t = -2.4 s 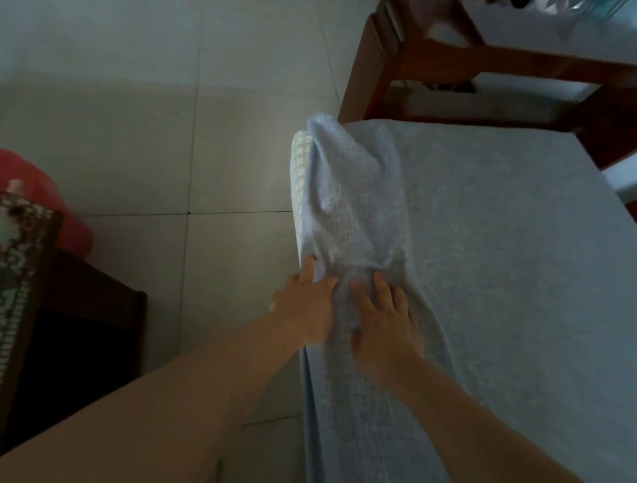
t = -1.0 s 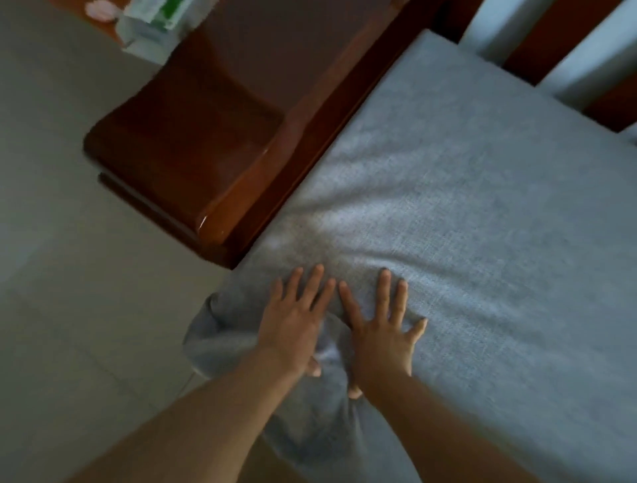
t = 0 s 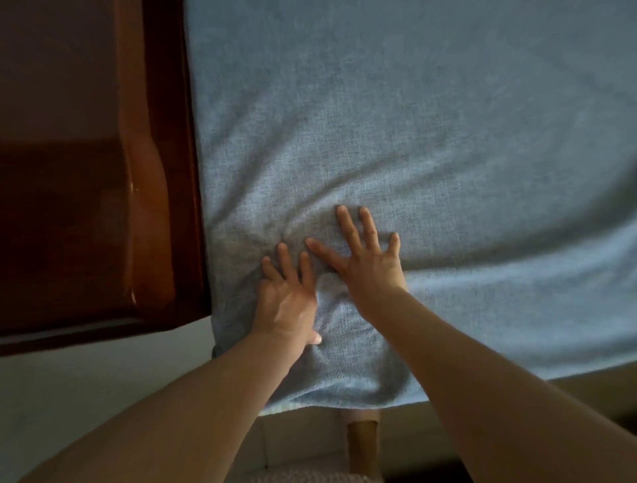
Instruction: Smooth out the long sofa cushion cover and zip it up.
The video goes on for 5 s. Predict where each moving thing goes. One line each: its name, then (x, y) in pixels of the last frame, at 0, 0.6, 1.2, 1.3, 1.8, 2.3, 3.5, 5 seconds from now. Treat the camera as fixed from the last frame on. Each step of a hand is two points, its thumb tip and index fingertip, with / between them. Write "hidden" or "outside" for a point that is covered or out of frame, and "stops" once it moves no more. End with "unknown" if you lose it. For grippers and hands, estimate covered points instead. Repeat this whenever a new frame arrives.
grey sofa cushion cover: (408, 179) (390, 246) (356, 316) (348, 333) (324, 422) (346, 459) (347, 432) (340, 398)
left hand: (326, 332)/(303, 245) (264, 366)/(279, 314) (259, 378)/(280, 334) (257, 381)/(279, 341) (245, 416)/(262, 373) (234, 375)/(233, 385) (247, 361)/(237, 373) (235, 380)/(232, 387)
right hand: (354, 290)/(310, 230) (289, 370)/(302, 311) (291, 382)/(308, 336) (292, 383)/(306, 340) (289, 393)/(289, 362) (276, 405)/(275, 389) (260, 387)/(266, 374) (292, 402)/(285, 404)

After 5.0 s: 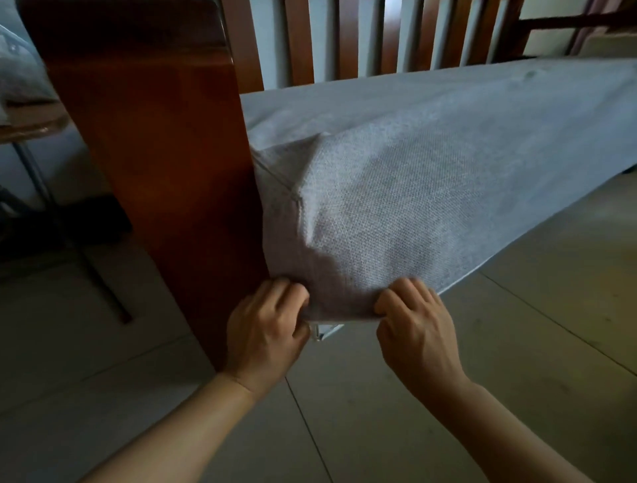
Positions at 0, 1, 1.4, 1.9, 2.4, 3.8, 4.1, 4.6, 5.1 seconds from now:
grey sofa cushion cover: (428, 164) (424, 172) (406, 172) (416, 167) (426, 163) (400, 199) (389, 203) (379, 203) (384, 203)
left hand: (301, 318)/(301, 310) (296, 364)/(306, 352) (302, 304)/(312, 298) (303, 300)/(315, 301) (306, 283)/(311, 279) (339, 340)/(335, 327) (339, 344)/(339, 343) (295, 321)/(297, 308) (302, 310)/(305, 310)
right hand: (394, 315)/(385, 314) (389, 305)/(383, 313) (413, 281)/(400, 281) (428, 292)/(400, 298) (406, 276)/(396, 275) (370, 350)/(363, 344) (361, 352)/(352, 352) (363, 353)/(360, 357) (362, 352)/(363, 358)

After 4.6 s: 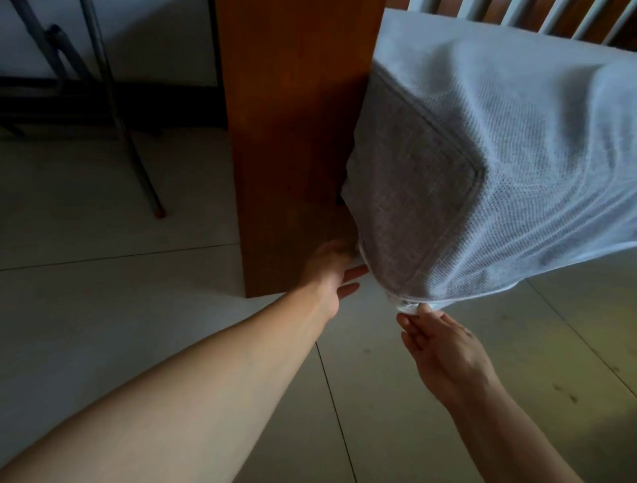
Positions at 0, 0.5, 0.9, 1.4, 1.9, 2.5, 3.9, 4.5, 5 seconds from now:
grey sofa cushion cover: (493, 154) (497, 156) (545, 158) (572, 166) (561, 175) (557, 162) outside outside (602, 71)
left hand: (348, 257)/(355, 244) (356, 249)/(362, 249) (393, 306)/(389, 309) (398, 281)/(402, 282) (390, 284)/(396, 292) (387, 284)/(389, 294) (554, 180)/(535, 96) (619, 146)/(622, 106) (635, 124)/(635, 90)
right hand: (414, 306)/(414, 308) (412, 305)/(417, 310) (411, 305)/(412, 298) (414, 305)/(413, 300) (394, 327)/(399, 306) (412, 325)/(419, 344) (597, 160)/(556, 207) outside outside

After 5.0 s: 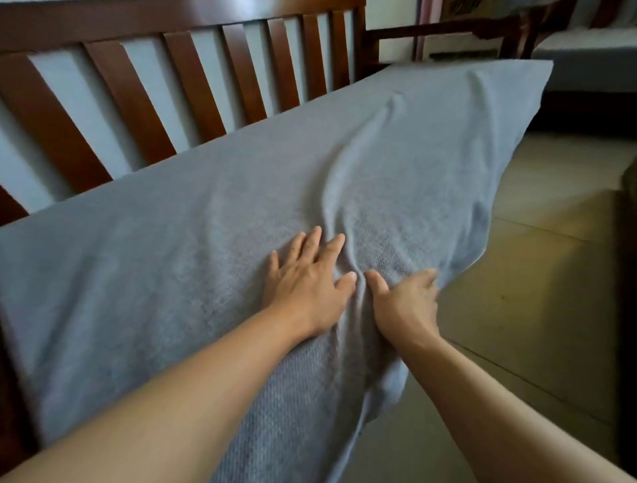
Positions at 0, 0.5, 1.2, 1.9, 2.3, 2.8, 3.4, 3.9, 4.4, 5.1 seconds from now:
grey sofa cushion cover: (309, 224) (316, 202) (370, 151) (419, 148) (424, 127) (445, 122) (445, 109) (457, 95) (480, 92) (489, 89)
left hand: (354, 269)/(341, 228) (360, 266)/(345, 225) (449, 189)/(448, 168) (484, 182)/(485, 167) (502, 171)/(513, 146) (504, 146)/(503, 123) (522, 136)/(520, 115) (530, 122)/(529, 108) (540, 102)/(535, 102) (549, 95)/(550, 85)
right hand: (370, 265)/(434, 267) (370, 271)/(435, 266) (460, 205)/(461, 219) (517, 238)/(509, 255) (491, 202)/(485, 212) (529, 198)/(520, 205) (514, 172)/(507, 183) (523, 143)/(515, 157) (552, 149)/(546, 152) (554, 129)/(546, 135)

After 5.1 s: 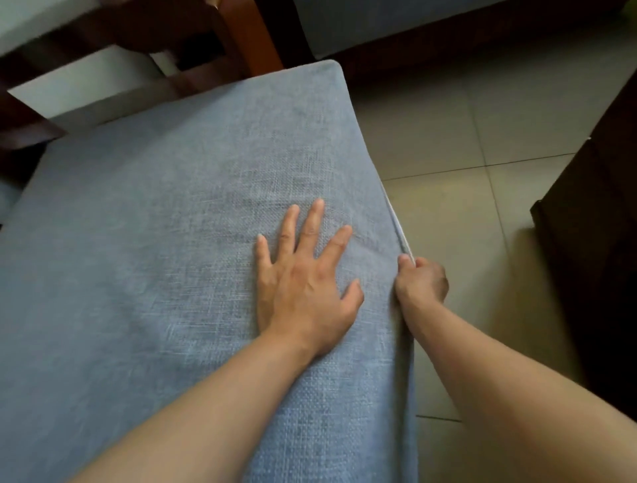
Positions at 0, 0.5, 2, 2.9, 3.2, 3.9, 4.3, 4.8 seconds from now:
grey sofa cushion cover: (219, 269) (167, 374) hidden hidden hidden hidden hidden hidden
left hand: (360, 275)/(349, 218) (347, 431)/(334, 340) unknown
right hand: (407, 254)/(399, 270) (390, 397)/(388, 412) unknown

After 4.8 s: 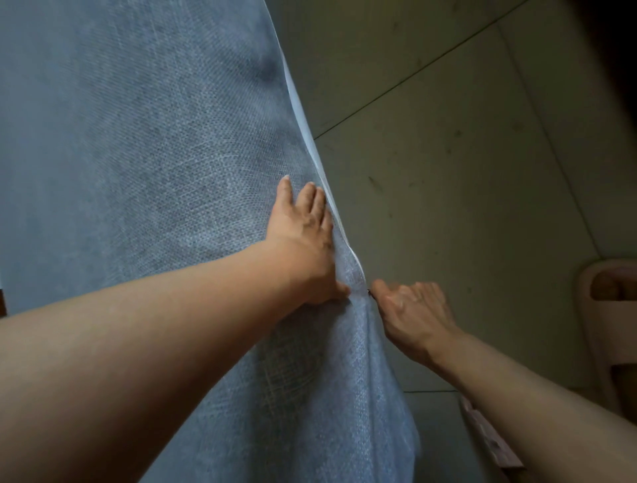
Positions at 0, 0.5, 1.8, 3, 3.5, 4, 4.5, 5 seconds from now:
grey sofa cushion cover: (179, 199) (155, 142) outside outside outside outside outside outside
left hand: (353, 283)/(332, 191) (327, 209)/(306, 129) outside outside outside outside outside outside
right hand: (383, 296)/(371, 290) (349, 182)/(354, 191) outside outside outside outside outside outside

